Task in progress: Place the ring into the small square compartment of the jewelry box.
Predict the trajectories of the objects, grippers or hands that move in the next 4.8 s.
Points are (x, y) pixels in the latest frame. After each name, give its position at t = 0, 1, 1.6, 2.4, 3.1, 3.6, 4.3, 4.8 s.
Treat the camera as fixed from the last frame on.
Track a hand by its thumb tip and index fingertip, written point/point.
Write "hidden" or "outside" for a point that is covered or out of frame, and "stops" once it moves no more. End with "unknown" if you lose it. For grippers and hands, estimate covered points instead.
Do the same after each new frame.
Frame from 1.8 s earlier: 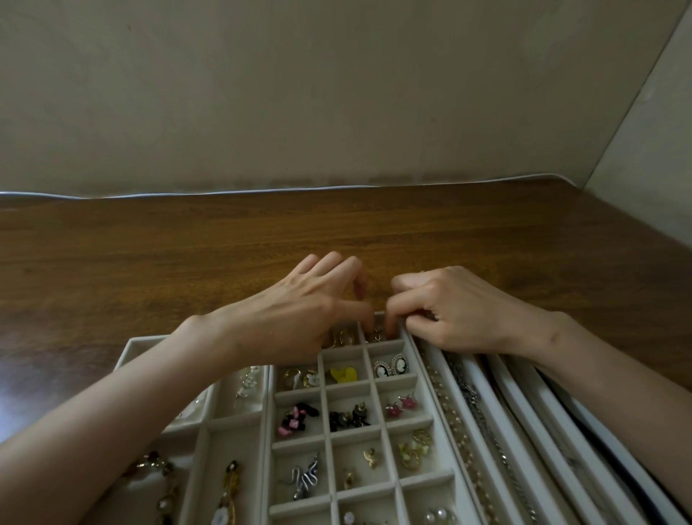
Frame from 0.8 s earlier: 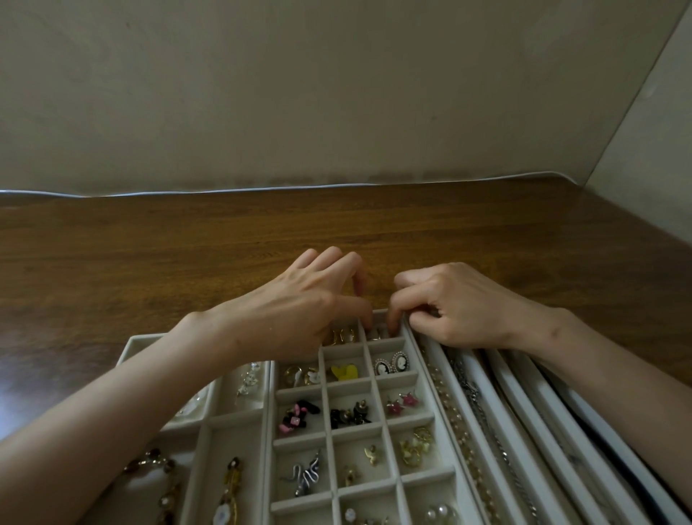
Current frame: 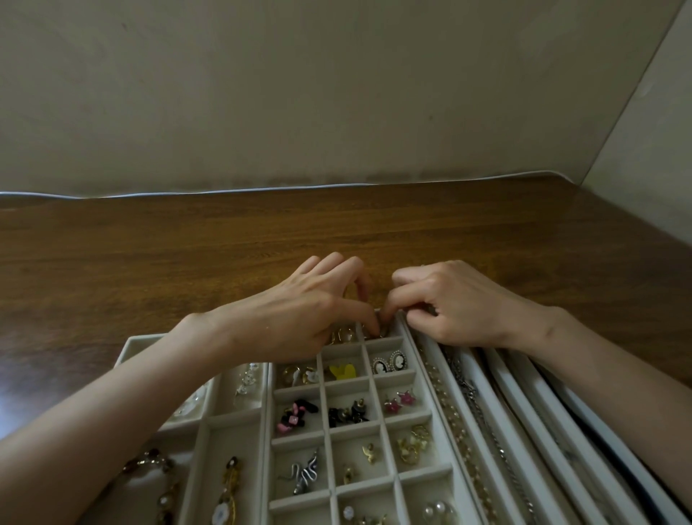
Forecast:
left hand: (335, 316)/(385, 330) (331, 315)/(374, 325) (364, 329)/(379, 328) (367, 336)/(368, 332) (354, 314)/(366, 314) (362, 336)/(362, 327) (363, 362)/(364, 353) (369, 355)/(362, 349)
right hand: (406, 308)/(381, 326) (406, 306)/(385, 327) (394, 317)/(387, 325) (376, 350)/(378, 329) (371, 361)/(364, 354) (368, 343)/(371, 335) (371, 328)/(377, 327) (370, 328)/(373, 329)

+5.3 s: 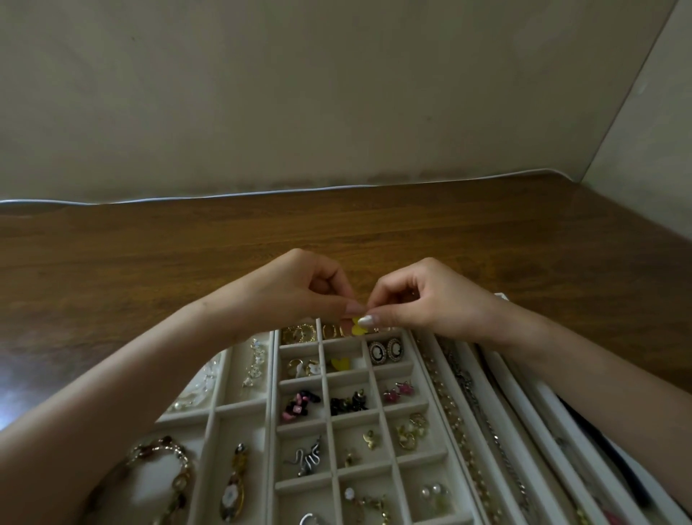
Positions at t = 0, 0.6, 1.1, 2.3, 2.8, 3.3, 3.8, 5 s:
yellow earring: (360, 327) (372, 309) (372, 307) (372, 303) (369, 318) (347, 359) stops
left hand: (374, 310)/(362, 310) (362, 351)/(368, 344) (359, 347)/(369, 346) (358, 359)/(362, 351) (350, 321)/(349, 318) (323, 318)/(327, 326) (326, 320)/(324, 324) (280, 332)/(278, 333)
right hand: (359, 323)/(362, 323) (367, 306)/(374, 311) (366, 304)/(374, 309) (370, 301)/(375, 304) (365, 314)/(369, 316) (336, 353)/(342, 352) (328, 347)/(334, 330) (284, 360)/(289, 349)

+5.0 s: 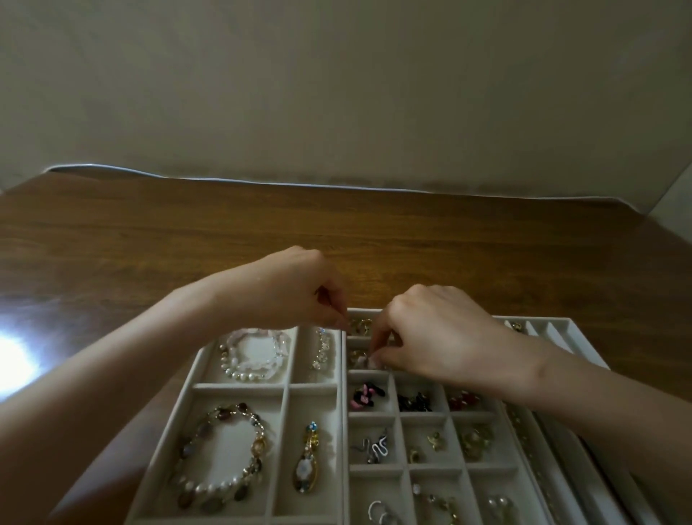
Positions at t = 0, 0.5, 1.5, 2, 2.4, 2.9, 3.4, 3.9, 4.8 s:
white and gold earring: (372, 362) (388, 341) (394, 341) (378, 350) (376, 355) (375, 353) (375, 357) (374, 361) hidden
left hand: (352, 323)/(352, 324) (362, 336)/(368, 333) (376, 342)/(376, 334) (369, 343)/(371, 334) (374, 337)/(369, 322) (371, 338)/(363, 327) (365, 352)/(380, 358) (354, 337)/(374, 355) (365, 349)/(385, 362)
right hand: (354, 350)/(356, 340) (368, 342)/(374, 334) (380, 338)/(382, 329) (364, 350)/(363, 341) (363, 352)/(364, 345) (364, 337)/(357, 336) (379, 342)/(355, 351) (389, 351)/(358, 361) (463, 299)/(435, 309)

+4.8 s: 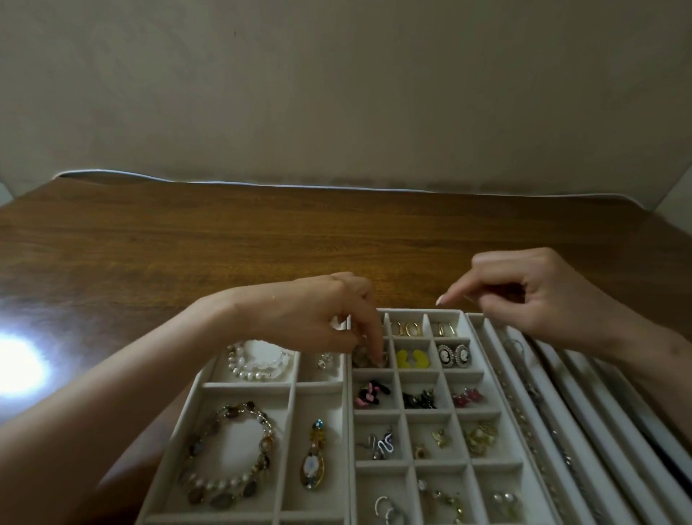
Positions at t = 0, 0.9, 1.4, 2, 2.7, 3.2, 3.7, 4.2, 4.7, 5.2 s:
pink and black earring: (377, 389) (382, 386) (374, 361) (336, 309) (336, 323) (331, 318) (346, 336) (346, 332) (343, 331) (337, 327)
pink and black earring: (364, 398) (364, 398) (364, 398) (365, 395) (373, 396) (393, 354) (386, 382) (384, 399) (378, 395) (381, 401)
left hand: (370, 347)/(389, 360) (387, 395)/(393, 388) (381, 354)/(388, 353) (341, 322)/(355, 316) (343, 316)/(336, 307) (327, 316)/(351, 313) (354, 328)/(362, 320) (352, 322)/(358, 316) (349, 317)/(356, 311) (344, 312)/(351, 306)
right hand: (466, 297)/(439, 307) (473, 318)/(448, 326) (470, 317)/(446, 325) (358, 392)/(336, 382) (363, 399)/(374, 385) (385, 350)/(364, 357) (370, 381)/(369, 364) (362, 394)/(357, 386) (373, 380)/(351, 385) (368, 391)/(349, 385)

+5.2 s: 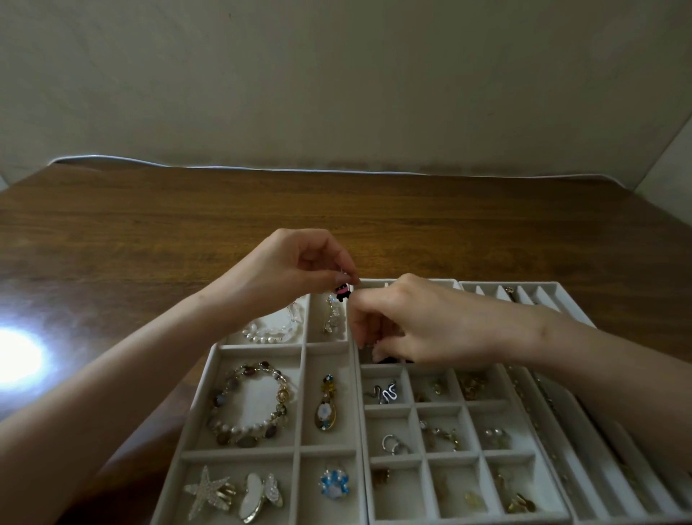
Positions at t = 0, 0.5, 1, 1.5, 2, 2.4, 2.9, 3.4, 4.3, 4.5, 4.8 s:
pink and black earring: (343, 292) (342, 290) (359, 318) (375, 353) (369, 359) stops
black cat earring: (411, 356) (411, 356) (411, 356) (411, 356) (411, 356) (411, 356) (411, 356) (413, 357) (410, 328) (414, 332) (413, 325)
black cat earring: (425, 355) (425, 355) (425, 355) (425, 355) (425, 355) (425, 355) (425, 355) (429, 351) (450, 328) stops
left hand: (348, 279)/(355, 273) (348, 278)/(354, 271) (361, 307)/(365, 295) (383, 352)/(392, 339) (388, 364)/(386, 348) (344, 308)/(374, 331) (365, 319)/(384, 333) (426, 352)/(419, 338) (416, 315)/(408, 315) (426, 318)/(415, 314) (421, 312)/(426, 304)
right hand: (372, 349)/(356, 342) (369, 348)/(362, 349) (382, 304)/(389, 303) (453, 261)/(448, 265) (485, 255)/(474, 255) (478, 267)/(465, 267) (477, 283)/(463, 283) (418, 346)/(420, 347) (452, 320)/(461, 314) (445, 322)/(446, 316) (442, 317)/(430, 306)

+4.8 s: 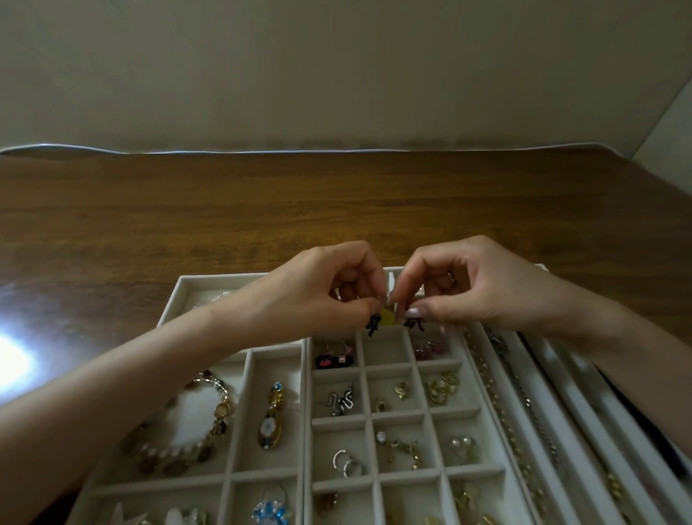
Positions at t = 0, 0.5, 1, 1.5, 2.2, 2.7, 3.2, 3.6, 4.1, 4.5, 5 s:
black cat earring: (373, 323) (378, 319) (361, 298) (350, 303) hidden hidden hidden hidden (353, 302) (376, 305) (378, 292)
black cat earring: (414, 320) (412, 307) (398, 307) (390, 322) (385, 316) (387, 338) (386, 343) (377, 348) stops
left hand: (382, 307)/(387, 298) (392, 307)/(387, 309) (368, 283)/(364, 283) (366, 292)/(351, 294) (387, 330)/(378, 337) (388, 331)/(385, 335) (382, 331)/(378, 331) (364, 300)/(350, 290) (359, 310)/(364, 279) (378, 294)/(388, 283) (382, 298)/(378, 282)
right hand: (405, 312)/(391, 300) (411, 315)/(392, 295) (399, 321)/(374, 288) (390, 332)/(367, 299) (386, 331)/(369, 295) (388, 345)/(380, 310) (390, 342)/(379, 322) (388, 332)/(371, 317) (388, 310)/(379, 290) (380, 321)/(369, 272) (378, 310)/(371, 300)

